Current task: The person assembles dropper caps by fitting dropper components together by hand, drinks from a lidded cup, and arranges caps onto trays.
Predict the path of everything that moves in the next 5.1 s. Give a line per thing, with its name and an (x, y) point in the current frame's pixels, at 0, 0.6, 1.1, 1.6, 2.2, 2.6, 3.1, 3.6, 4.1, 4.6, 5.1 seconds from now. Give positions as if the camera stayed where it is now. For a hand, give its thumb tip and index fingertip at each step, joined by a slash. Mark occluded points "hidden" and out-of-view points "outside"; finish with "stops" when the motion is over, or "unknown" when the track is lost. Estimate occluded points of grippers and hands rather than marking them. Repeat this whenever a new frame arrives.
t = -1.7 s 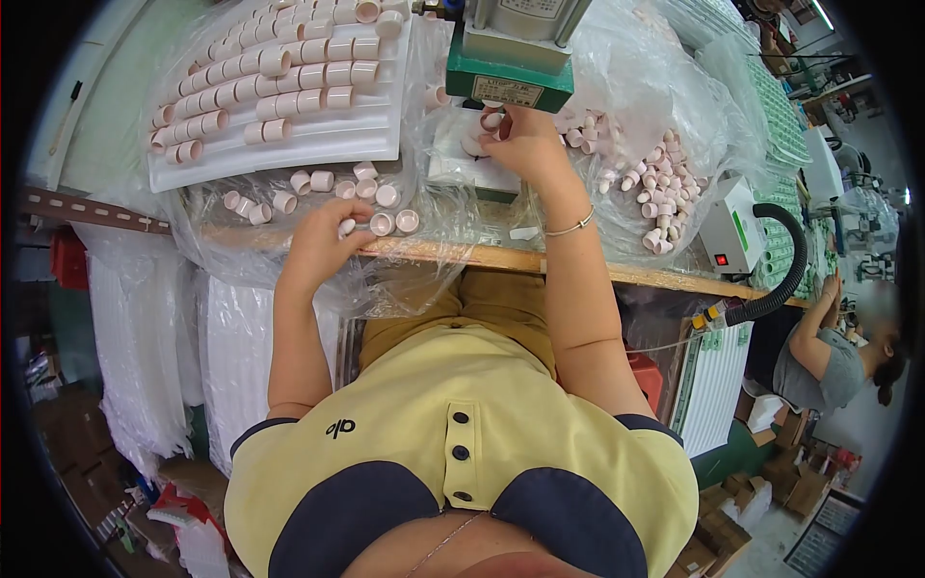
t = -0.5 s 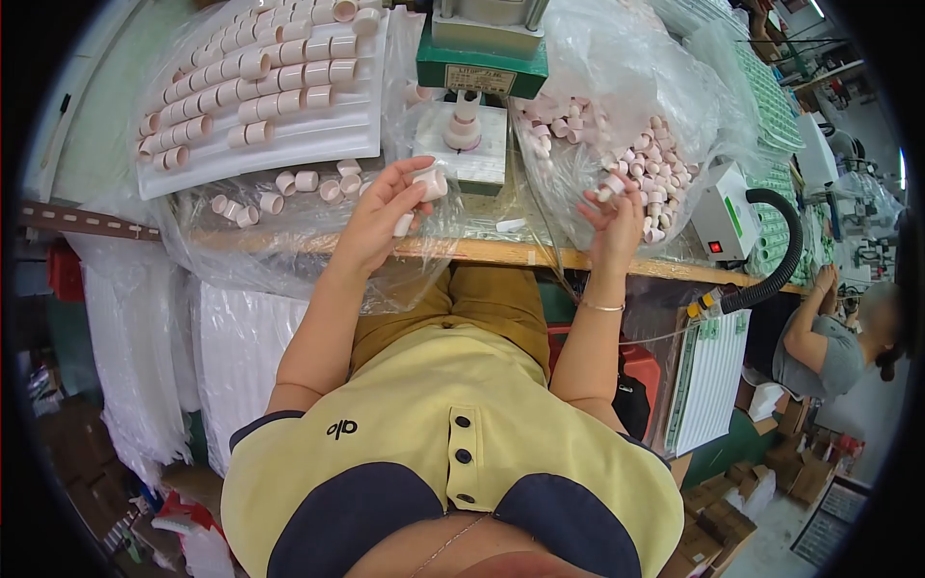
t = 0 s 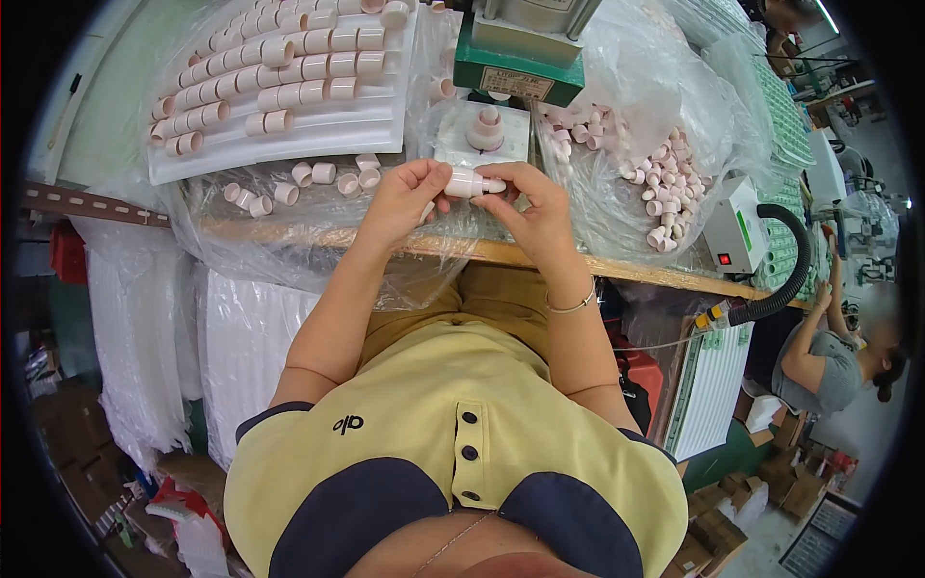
pink dropper cap with white bulb: (426, 211) (445, 218) (425, 153) (356, 219) (386, 219) (424, 202) (440, 213) (434, 190) (443, 193) (447, 182) (439, 185)
pink dropper cap with white bulb: (487, 124) (487, 124) (450, 128) (448, 150) (445, 176) (444, 194) (451, 193) (457, 191) hidden hidden hidden
pink dropper insert with white bulb: (490, 185) (506, 199) (505, 120) (488, 121) stops
pink cylindrical collar: (461, 182) (484, 195) hidden hidden hidden hidden hidden hidden hidden hidden hidden
pink cylindrical collar: (413, 214) (413, 214) (413, 214) (413, 214) (414, 204) (461, 197) (475, 201) (484, 201) (490, 202) (491, 188) (490, 194)
pink dropper insert with white bulb: hidden hidden hidden hidden (647, 235) (489, 195) (502, 205) (512, 210) (520, 209) (520, 194) (517, 199)
left hand: (448, 171)/(457, 179) (478, 180)/(482, 194) (445, 119)/(448, 109) (384, 219)/(379, 201) (419, 220)/(413, 198) (463, 213)/(471, 182) (470, 183)/(472, 197) (475, 200)/(478, 193) (485, 202)/(487, 194) (481, 176)/(486, 183) (480, 187)/(485, 184)
right hand: (482, 200)/(485, 170) (501, 208)/(507, 183) (499, 127)/(505, 112) (658, 215)/(673, 222) (627, 235)/(643, 231) (490, 207)/(487, 181) (492, 217)/(500, 189) (498, 222)/(505, 194) (503, 212)/(512, 196) (513, 202)/(521, 176) (503, 213)/(514, 186)

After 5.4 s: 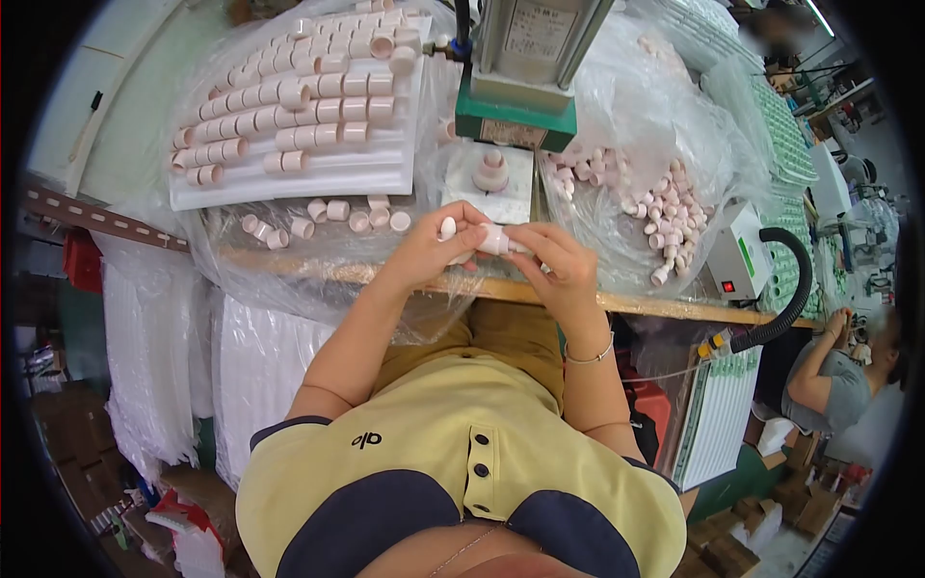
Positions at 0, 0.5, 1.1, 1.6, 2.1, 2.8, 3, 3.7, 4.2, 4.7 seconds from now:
pink dropper cap with white bulb: (447, 230) (440, 235) (445, 233) (446, 238) (421, 231) (449, 248) (451, 249) (423, 207) (486, 247) (620, 322)
pink dropper cap with white bulb: hidden (463, 231) (469, 230) (469, 234) (469, 235) (470, 236) (470, 238) (435, 189) (507, 243) (631, 332)
pink dropper insert with white bulb: (493, 163) (493, 163) (493, 163) (493, 163) (493, 163) (493, 163) (493, 163) (455, 187) (527, 245) (635, 345)
pink cylindrical collar: (491, 238) (489, 237) (492, 238) (492, 243) (466, 229) (496, 247) (499, 249) hidden hidden hidden
pink dropper insert with white bulb: (515, 247) (519, 243) (519, 245) (518, 250) (547, 242) (525, 253) (525, 255) (495, 155) (493, 165) (493, 165)
left hand: (484, 231)/(488, 232) (480, 237)/(484, 228) (487, 235)/(490, 225) (484, 243)/(488, 232) (458, 223)/(459, 212) (493, 265)/(493, 234) (494, 267)/(494, 238) (467, 203)/(440, 152) (527, 270)/(522, 198) (635, 354)/(649, 313)
right hand: (510, 254)/(514, 232) (503, 263)/(513, 239) (508, 257)/(515, 232) (504, 262)/(514, 237) (538, 255)/(546, 231) (516, 258)/(523, 245) (513, 260)/(519, 249) (492, 177)/(502, 164) (547, 224)/(547, 215) (653, 328)/(642, 336)

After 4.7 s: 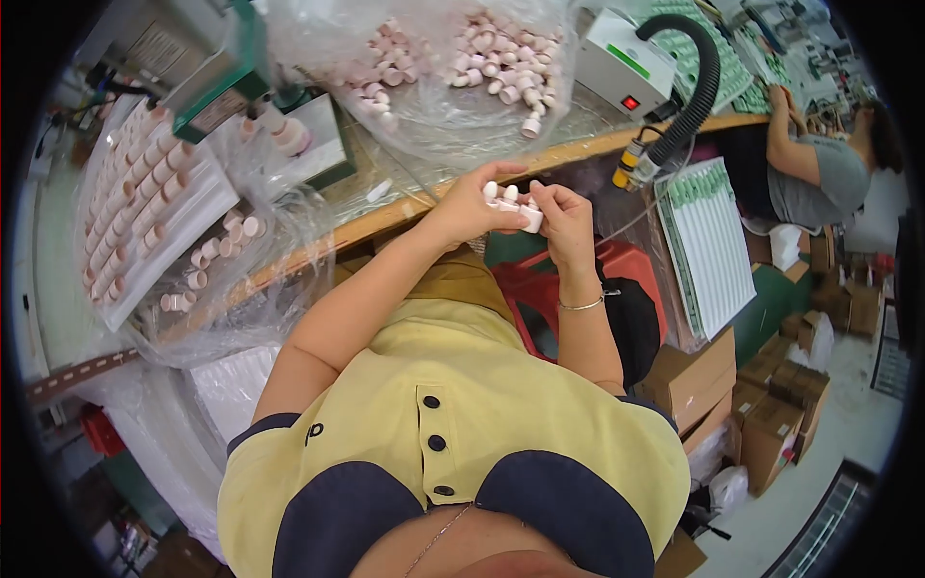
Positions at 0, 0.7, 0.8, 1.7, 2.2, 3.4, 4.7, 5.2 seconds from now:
pink dropper cap with white bulb: (491, 195) (598, 205) (591, 208) (258, 369) hidden hidden hidden hidden
pink dropper cap with white bulb: (510, 199) (610, 209) (602, 210) (264, 368) hidden hidden hidden hidden
pink dropper insert with white bulb: (530, 211) (623, 213) (616, 210) hidden hidden hidden hidden hidden
pink cylindrical collar: hidden hidden hidden hidden hidden (228, 236) (290, 182) (308, 122)
pink dropper insert with white bulb: hidden hidden hidden hidden hidden hidden (312, 172) (326, 108)
left hand: (526, 221)/(525, 170) (617, 223)/(612, 197) (608, 223)/(602, 195) (280, 377)/(261, 368) (265, 376)/(224, 375) (240, 242)/(221, 229) (285, 186)/(289, 174) (268, 132)/(236, 119)
right hand: (537, 183)/(530, 197) (632, 207)/(615, 200) (620, 206)/(602, 195) (397, 158)/(396, 194) (391, 141)/(392, 163) (446, 109)/(462, 103) (308, 187)/(304, 167) (311, 124)/(316, 107)

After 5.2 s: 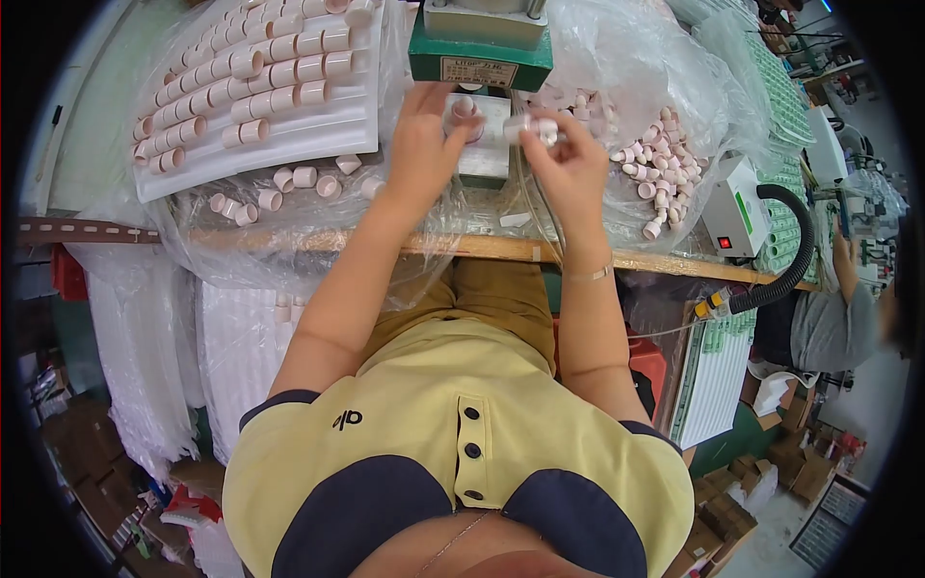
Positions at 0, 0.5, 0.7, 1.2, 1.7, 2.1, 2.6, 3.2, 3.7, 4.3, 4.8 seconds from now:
pink dropper insert with white bulb: (462, 111) (356, 201) (334, 202) (356, 203) (429, 219) (415, 201) (439, 128) (296, 203) (341, 194) (402, 184) (414, 186)
pink dropper insert with white bulb: (543, 133) (464, 114) (464, 114) (464, 114) (464, 114) (464, 114) (463, 112) (323, 216) hidden hidden hidden
pink cylindrical collar: (373, 189) (373, 189) (373, 189) (379, 188) (454, 182) (461, 193) (514, 135) hidden hidden hidden hidden
pink dropper insert with white bulb: hidden hidden hidden (602, 187) (487, 191) (492, 197) (539, 137) (464, 114) stops
pink cylindrical collar: hidden hidden hidden hidden hidden hidden hidden hidden (330, 176) (439, 179) (453, 188)
pink dropper insert with white bulb: hidden hidden hidden hidden (653, 233) (653, 233) (653, 233) (653, 233) (650, 228) (464, 177) (481, 188)
left hand: (469, 111)/(444, 75) (363, 163)/(376, 151) (355, 211)/(355, 178) (392, 206)/(386, 185) (427, 176)/(449, 177) (455, 208)/(457, 181) (466, 116)/(450, 88) (317, 189)/(314, 165) (335, 192)/(320, 172) (436, 184)/(452, 158) (450, 188)/(451, 183)
right hand: (522, 137)/(530, 122) (497, 136)/(515, 108) (630, 168)/(643, 160) (588, 187)/(593, 179) (476, 202)/(480, 176) (480, 203)/(485, 187) (522, 141)/(529, 129) (539, 145)/(577, 117) (642, 229)/(657, 227) (463, 191)/(460, 161) (471, 196)/(474, 172)

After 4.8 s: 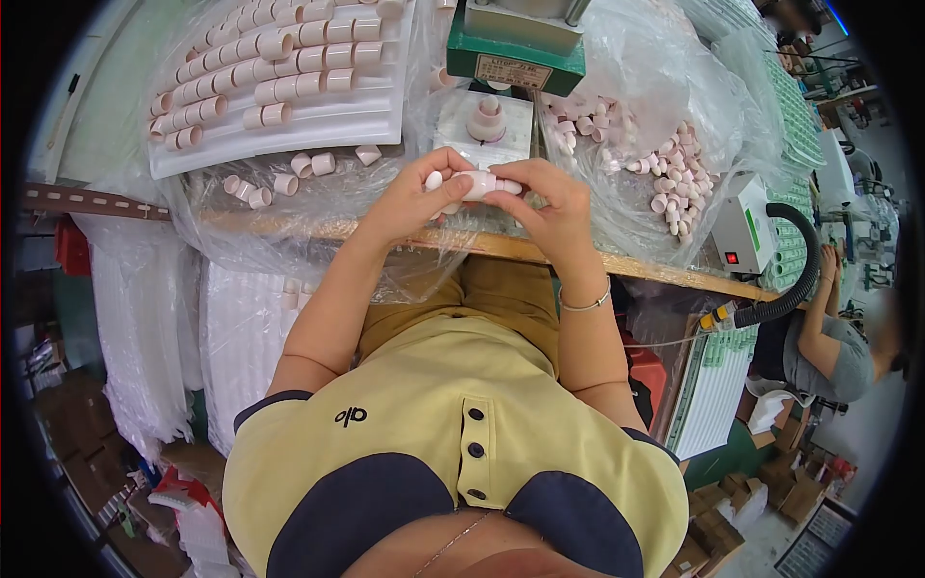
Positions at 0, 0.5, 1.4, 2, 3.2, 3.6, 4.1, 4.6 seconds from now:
pink dropper insert with white bulb: (434, 181) (437, 179) (443, 182) (442, 185) (408, 154) (537, 228) (657, 306) (673, 326)
pink dropper insert with white bulb: hidden hidden hidden hidden (417, 134) (556, 217) (668, 316) (681, 334)
pink dropper insert with white bulb: (488, 113) (488, 113) (488, 113) (488, 113) (444, 144) (562, 223) (664, 330) (672, 339)
pink cylindrical collar: (476, 185) (482, 186) (495, 189) (490, 193) hidden hidden hidden hidden
pink dropper insert with white bulb: (507, 186) (512, 194) (527, 196) (520, 201) (492, 105) (488, 115) stops
left hand: (472, 184)/(473, 180) (477, 175)/(482, 179) (484, 181)/(487, 183) (482, 185)/(484, 188) (459, 158)/(424, 95) (571, 260)/(571, 165) (669, 337)/(680, 310) (674, 353)/(687, 324)
right hand: (493, 194)/(498, 171) (500, 201)/(506, 177) (516, 207)/(522, 181) (506, 211)/(515, 184) (482, 124)/(492, 97) (571, 228)/(571, 225) (679, 324)/(671, 329) (686, 334)/(682, 334)

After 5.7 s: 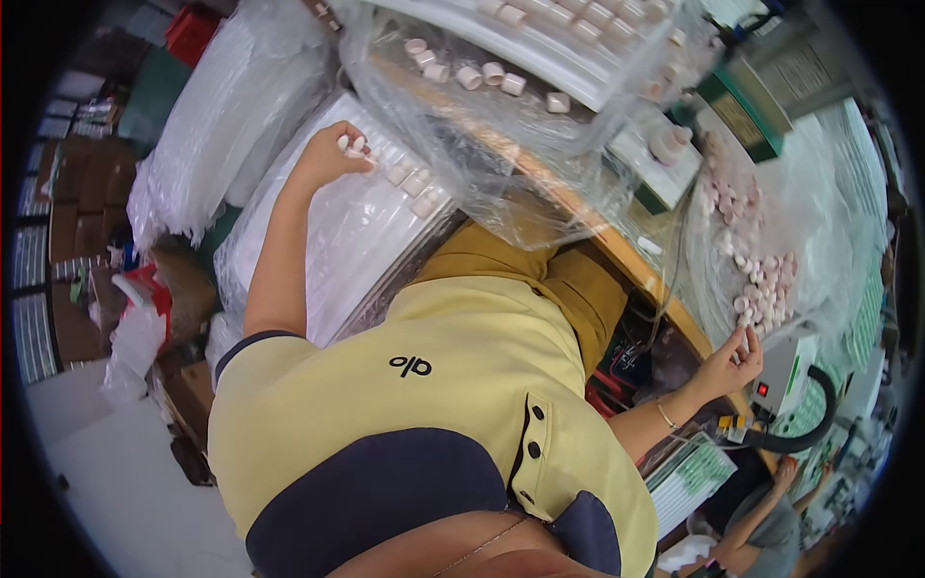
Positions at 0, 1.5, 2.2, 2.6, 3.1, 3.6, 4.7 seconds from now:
pink cylindrical collar: hidden hidden (531, 115) (648, 195) (660, 207) (665, 211) (667, 147)
pink dropper insert with white bulb: hidden hidden (653, 219) (669, 217) (677, 229) (682, 228) (677, 139)
pink cylindrical collar: hidden hidden hidden (544, 83) (544, 83) (544, 83) (524, 86)
left hand: (369, 168)/(362, 145) (444, 75)/(463, 63) (533, 128)/(557, 93) (660, 188)/(681, 181) (669, 210)/(678, 199) (665, 233)/(680, 202) (513, 101)/(521, 74)
right hand: (742, 329)/(755, 330) (757, 309)/(755, 299) (644, 219)/(658, 202) (668, 217)/(686, 204) (671, 226)/(683, 220) (682, 219)/(677, 215) (727, 279)/(737, 289)

